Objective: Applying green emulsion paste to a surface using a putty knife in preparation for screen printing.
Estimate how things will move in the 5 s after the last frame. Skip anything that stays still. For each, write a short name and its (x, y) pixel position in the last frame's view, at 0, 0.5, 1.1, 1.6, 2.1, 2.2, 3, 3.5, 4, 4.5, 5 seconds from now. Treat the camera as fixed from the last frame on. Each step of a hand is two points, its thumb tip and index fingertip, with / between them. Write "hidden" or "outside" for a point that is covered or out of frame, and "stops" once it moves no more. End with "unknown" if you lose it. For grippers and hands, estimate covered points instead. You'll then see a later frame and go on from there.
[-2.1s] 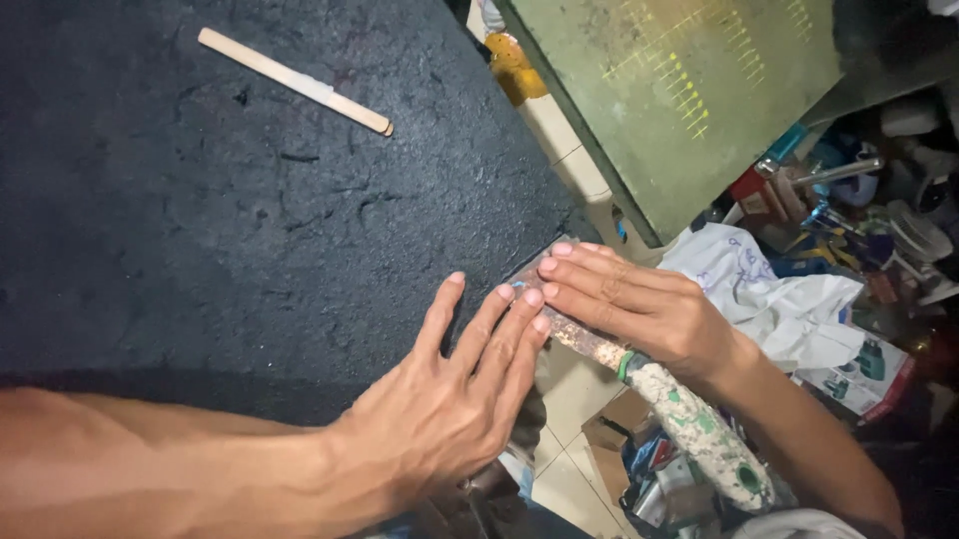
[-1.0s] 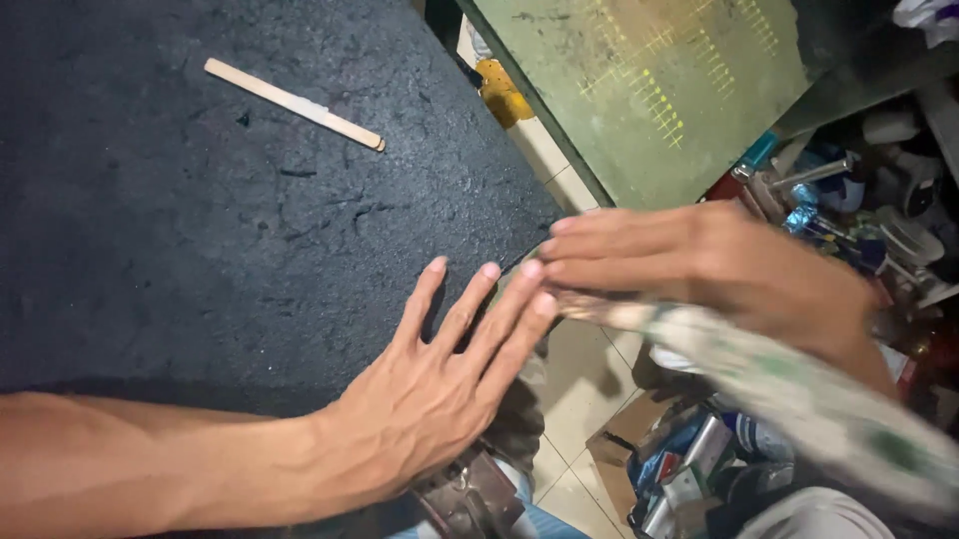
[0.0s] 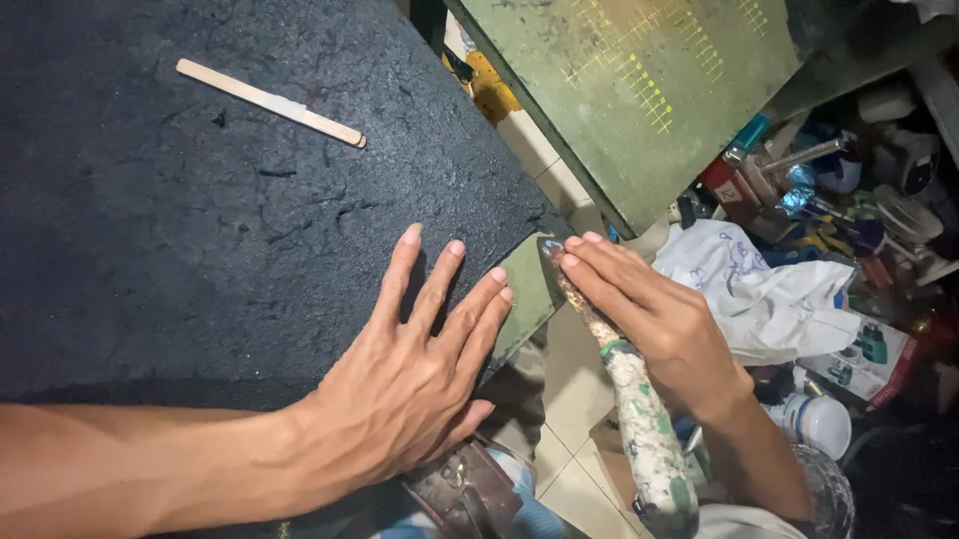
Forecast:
putty knife with paint-speckled white handle: (626, 371) (616, 369) (671, 333) (621, 376) (599, 384) (597, 383) (590, 387) (567, 376) (582, 399) (572, 373) (581, 374)
left hand: (493, 412)/(510, 292) (478, 358)/(477, 310) (543, 289)/(558, 203) (539, 279)/(559, 205) (541, 279)/(558, 210) (542, 279)/(558, 208) (541, 278)/(560, 208) (544, 274)/(555, 208) (544, 278)/(555, 204) (546, 270)/(555, 207) (549, 271)/(554, 205)
right hand: (601, 302)/(565, 264) (602, 285)/(563, 257) (583, 276)/(570, 243) (589, 315)/(572, 272) (601, 309)/(566, 273) (638, 309)/(569, 271) (618, 323)/(572, 279) (633, 339)/(567, 265) (598, 330)/(575, 285) (623, 337)/(566, 261) (595, 315)/(574, 264)

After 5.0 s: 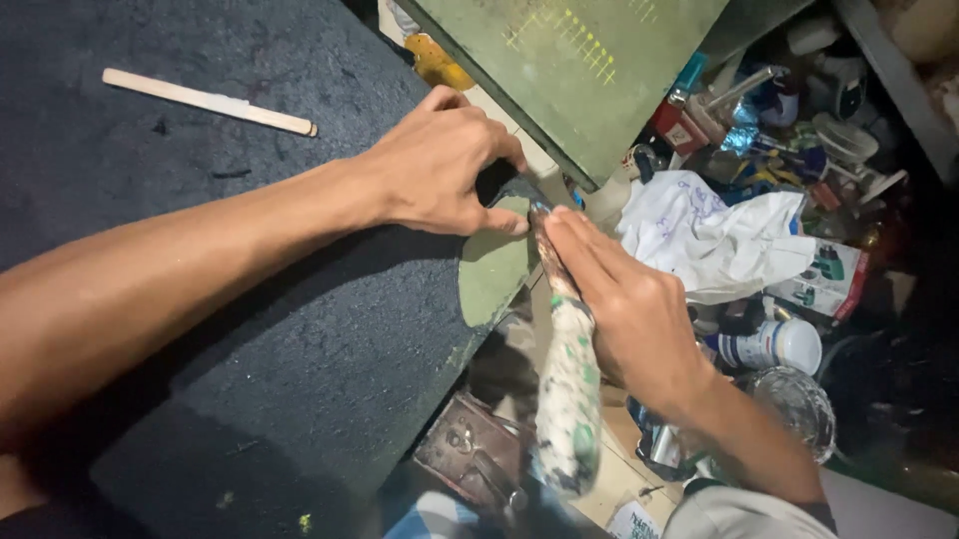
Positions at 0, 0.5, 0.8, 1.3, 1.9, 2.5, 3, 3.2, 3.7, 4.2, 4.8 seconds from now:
putty knife with paint-speckled white handle: (571, 323) (564, 319) (573, 307) (571, 317) (586, 317) (579, 313) (583, 320) (581, 313) (589, 308) (590, 307) (663, 313)
right hand: (575, 267)/(548, 220) (605, 265)/(538, 216) (558, 268)/(541, 209) (620, 273)/(538, 216) (579, 263)/(547, 221) (596, 243)/(536, 212) (557, 265)/(536, 223) (570, 247)/(532, 215) (540, 269)/(528, 210) (538, 268)/(529, 207) (587, 266)/(574, 213)

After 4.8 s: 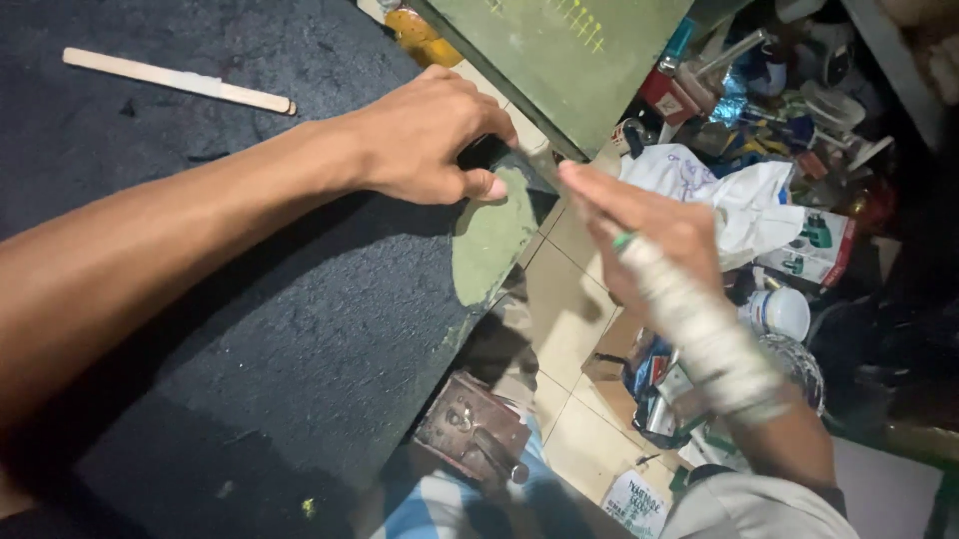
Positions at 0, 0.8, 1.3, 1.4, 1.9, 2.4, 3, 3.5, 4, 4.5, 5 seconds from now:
putty knife with paint-speckled white handle: (656, 277) (640, 207) (571, 288) (558, 287) (588, 250) (564, 285) (582, 231) (566, 304) (532, 294) (546, 309) (513, 284)
left hand: (500, 195)/(509, 145) (504, 188)/(510, 139) (502, 195)/(484, 134) (502, 191)/(462, 152) (513, 168)/(481, 143) (501, 189)/(459, 158) (512, 168)/(442, 161) (521, 210)/(477, 132) (502, 186)/(495, 133) (520, 202)/(472, 145) (509, 189)/(454, 162)
right hand: (579, 234)/(564, 181) (569, 185)/(557, 158) (592, 229)/(526, 188) (594, 235)/(522, 183) (544, 209)/(531, 175) (563, 236)/(525, 185) (573, 235)/(541, 159) (587, 245)/(539, 205) (589, 249)/(535, 193) (545, 264)/(537, 208) (573, 250)/(530, 192)

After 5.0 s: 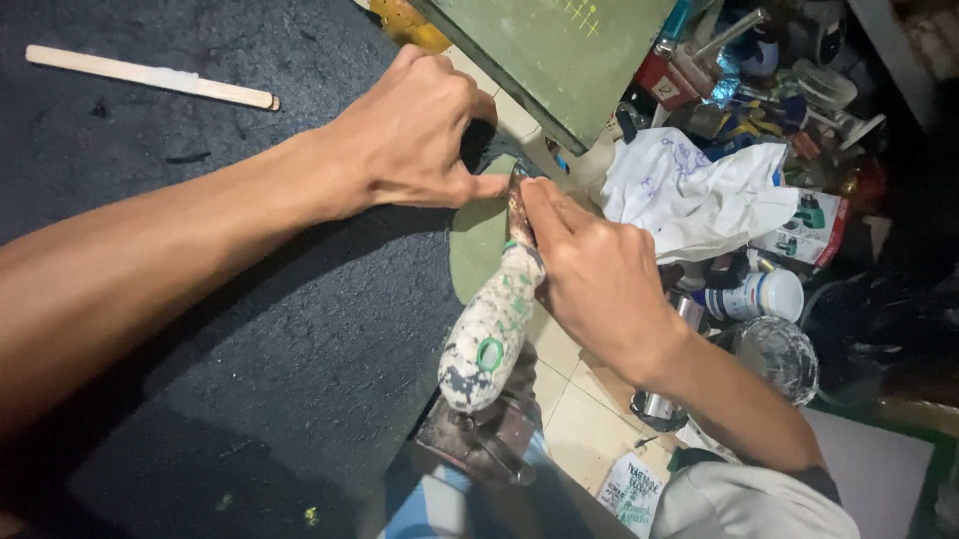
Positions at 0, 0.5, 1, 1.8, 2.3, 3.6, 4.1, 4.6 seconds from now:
putty knife with paint-speckled white handle: (512, 279) (527, 302) (512, 277) (533, 324) (509, 270) (509, 244) (521, 284) (518, 237)
left hand: (506, 180)/(449, 153) (511, 194)/(455, 145) (503, 179)/(486, 123) (495, 151)/(484, 123) (482, 136)/(456, 150) (504, 160)/(502, 135) (488, 153)/(511, 115) (492, 150)/(495, 138)
right hand: (574, 242)/(529, 183) (581, 259)/(534, 200) (580, 242)/(530, 184) (563, 266)/(529, 213) (576, 235)/(525, 172) (561, 212)/(527, 175) (559, 240)/(524, 185) (582, 216)/(524, 163)

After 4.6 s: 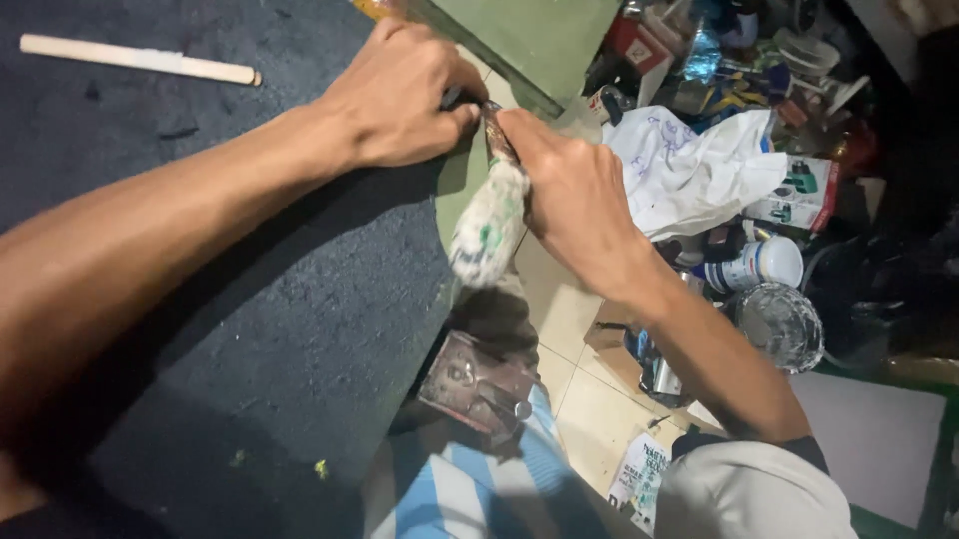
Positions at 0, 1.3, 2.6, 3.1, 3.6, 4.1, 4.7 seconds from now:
putty knife with paint-speckled white handle: (501, 195) (588, 222) (628, 270) (637, 278) (678, 272) (670, 274) (701, 137)
left hand: (468, 112)/(472, 103) (502, 118)/(487, 106) (471, 91)/(487, 111) (484, 61)/(478, 78) (510, 33)/(466, 39) (491, 53)/(473, 10) (427, 24)/outside
right hand: (560, 169)/(499, 121) (582, 176)/(576, 109) (582, 188)/(587, 154) (591, 196)/(595, 162) (614, 187)/(627, 158) (598, 209)/(600, 201) (672, 189)/(640, 209)

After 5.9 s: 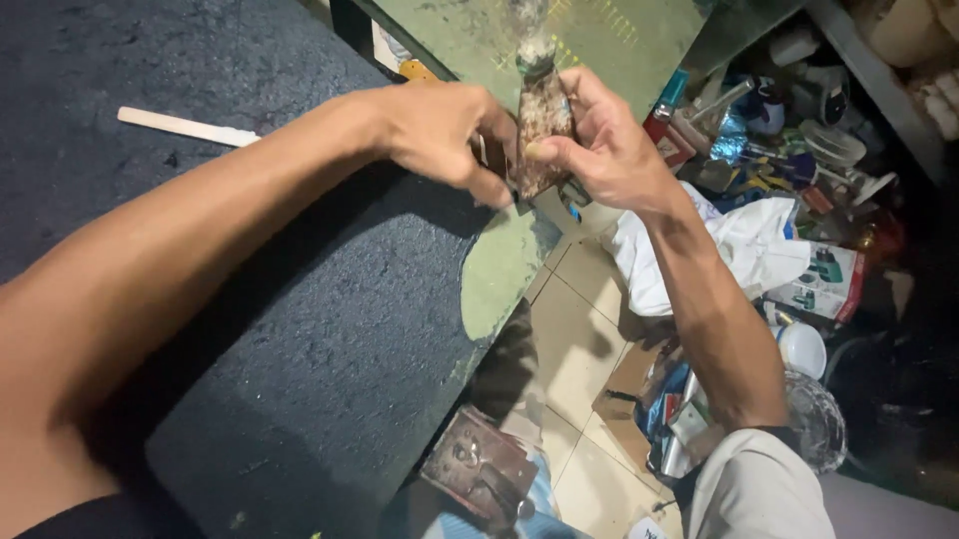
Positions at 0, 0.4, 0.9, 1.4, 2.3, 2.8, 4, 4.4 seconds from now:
putty knife with paint-speckled white handle: (535, 54) (520, 59) (513, 59) (515, 62) (526, 55) stops
right hand: (528, 141)/(533, 107) (521, 163)/(522, 117) (525, 158)/(523, 120) (528, 153)/(526, 118) stops

